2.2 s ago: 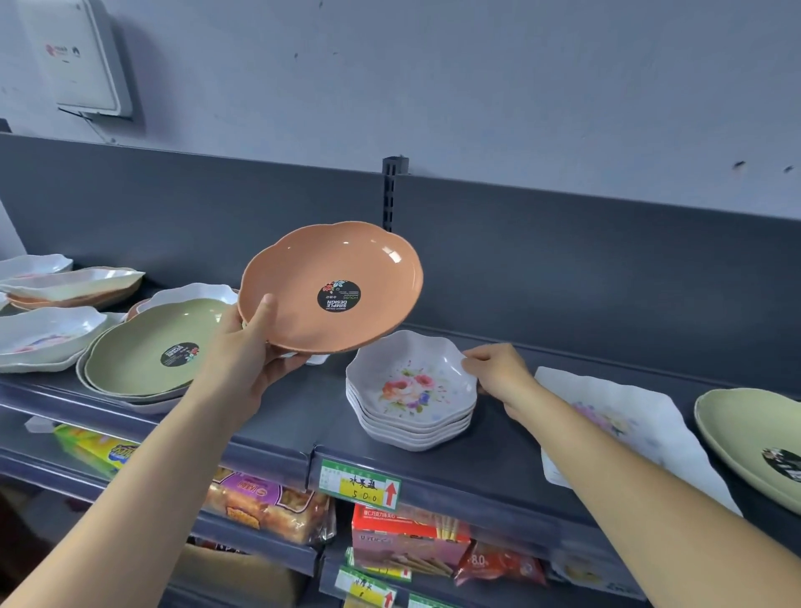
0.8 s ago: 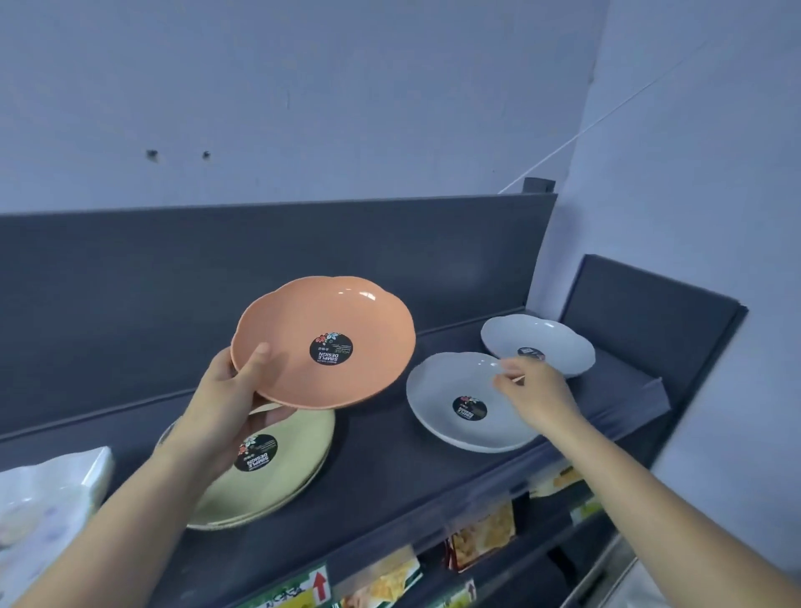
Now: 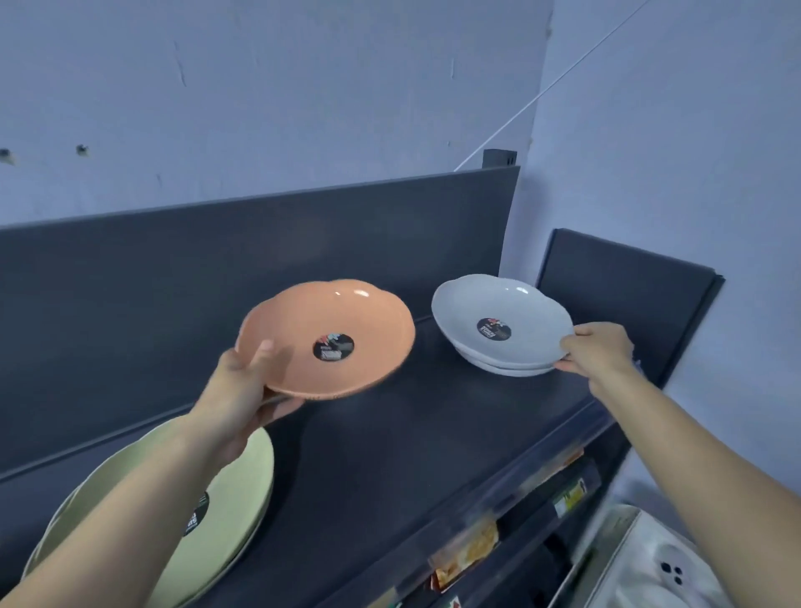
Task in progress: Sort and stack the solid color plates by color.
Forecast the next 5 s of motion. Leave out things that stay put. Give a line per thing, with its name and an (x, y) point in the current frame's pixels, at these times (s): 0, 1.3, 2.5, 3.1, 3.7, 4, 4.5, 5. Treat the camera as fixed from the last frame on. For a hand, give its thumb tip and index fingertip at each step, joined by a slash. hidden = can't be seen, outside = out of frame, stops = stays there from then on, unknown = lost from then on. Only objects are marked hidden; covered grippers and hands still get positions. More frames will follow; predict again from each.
orange scalloped plate: (327, 338) (390, 407) stops
gray scalloped plate: (502, 321) (502, 339) (502, 347) stops
left hand: (274, 337)/(292, 339) (316, 416)/(318, 397) (251, 435)/(253, 404) unknown
right hand: (565, 351)/(557, 336) (569, 344)/(551, 347) (438, 349)/(438, 326) outside unknown

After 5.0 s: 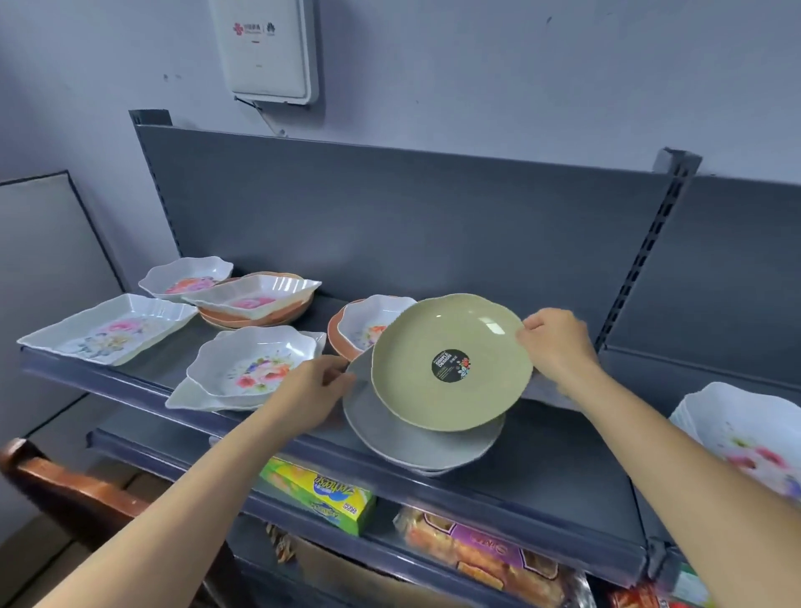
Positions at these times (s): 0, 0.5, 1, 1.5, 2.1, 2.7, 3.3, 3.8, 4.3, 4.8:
green scalloped plate: (452, 361) (550, 314) outside outside outside outside outside stops
gray scalloped plate: (419, 432) (420, 378) (593, 338) outside outside outside outside outside outside outside
left hand: (354, 368)/(360, 365) (350, 368)/(366, 366) (519, 340)/(543, 335) outside outside outside outside outside outside outside
right hand: (540, 338)/(535, 351) (660, 352)/(666, 367) outside outside outside outside outside unknown

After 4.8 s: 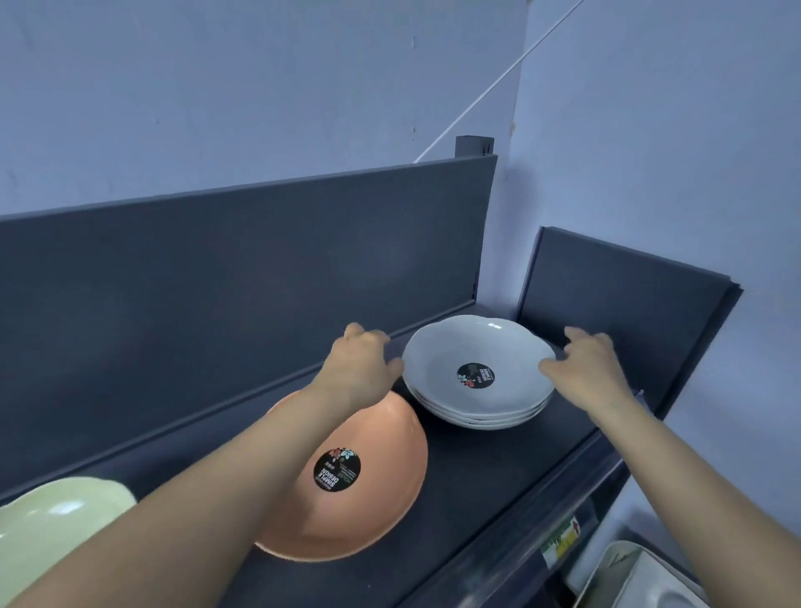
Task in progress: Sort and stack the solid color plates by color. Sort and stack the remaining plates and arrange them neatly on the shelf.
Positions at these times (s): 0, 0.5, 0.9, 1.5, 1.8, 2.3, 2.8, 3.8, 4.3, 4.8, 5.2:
left hand: (397, 354)/(385, 335) outside unknown
right hand: (551, 365)/(564, 345) (305, 415)/(292, 363) outside unknown

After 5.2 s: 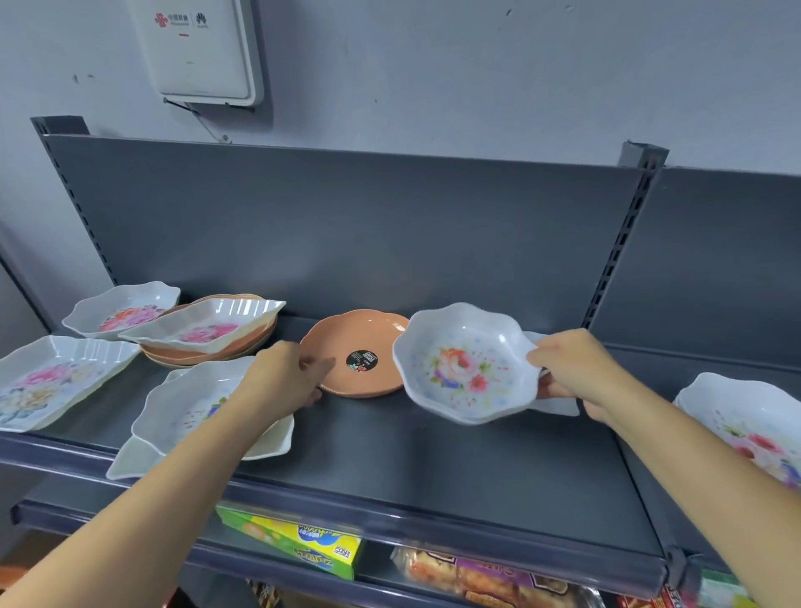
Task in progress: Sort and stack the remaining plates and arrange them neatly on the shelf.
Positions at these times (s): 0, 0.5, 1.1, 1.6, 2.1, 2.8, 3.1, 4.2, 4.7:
white floral scalloped bowl: (467, 361) (408, 341) (506, 320) (769, 412) (744, 427) (728, 423) stops
white floral scalloped bowl: (467, 419) (409, 399) (510, 379) outside outside hidden hidden hidden hidden
orange scalloped plate: (358, 353) (358, 353) (358, 353) (358, 353) (358, 353) (358, 353) (358, 353) (409, 327) (465, 309)
white floral scalloped bowl: (194, 407) (194, 407) (194, 407) (194, 407) (194, 407) (194, 407) (194, 407) (194, 407) (271, 348)
left hand: (329, 354)/(319, 377) (365, 353)/(378, 323) (455, 327)/(480, 309) (726, 412)/(750, 420) (710, 416)/(687, 423) (583, 359)/(569, 353) (359, 342)/(356, 341) (287, 402)/(272, 399) (296, 363)/(285, 383)
right hand: (540, 370)/(527, 374) (479, 348)/(465, 352) (598, 343)/(593, 351) outside outside (762, 363)/(746, 319) (520, 365)/(525, 371) (481, 341)/(464, 339) (549, 332)/(525, 320)

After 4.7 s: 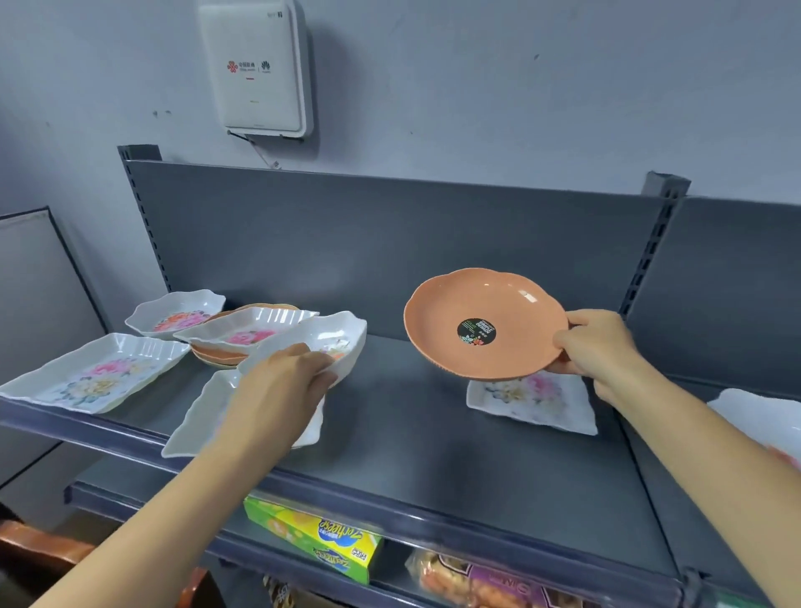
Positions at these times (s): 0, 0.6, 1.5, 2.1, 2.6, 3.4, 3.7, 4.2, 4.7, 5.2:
orange scalloped plate: (486, 323) outside outside outside outside outside outside outside outside hidden
white floral scalloped bowl: (307, 351) (648, 356) (752, 445) (732, 444) stops
left hand: (330, 364)/(319, 381) (757, 434)/(729, 428) outside outside outside outside outside outside outside outside
right hand: (567, 349)/(543, 337) outside outside outside outside outside outside outside outside outside

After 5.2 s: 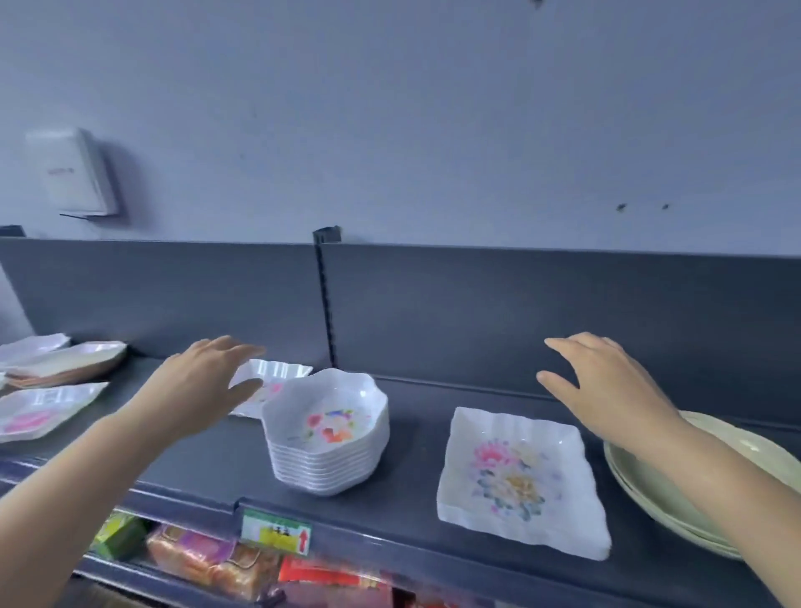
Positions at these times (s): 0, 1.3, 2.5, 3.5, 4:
square white plate with mixed flowers: (267, 386) (290, 394) (252, 383) (176, 415) (180, 415)
square white plate with pink rose: (40, 412) outside (89, 401) (98, 435) (105, 438)
left hand: (262, 379)/(267, 344) outside/(4, 418) (70, 393)/(88, 387) (79, 400)/(79, 422) (73, 417)/(83, 425)
right hand: (536, 362)/(542, 328) (208, 402)/(211, 395) (179, 422)/(151, 411) (148, 391)/(158, 391) (159, 426)/(152, 430)

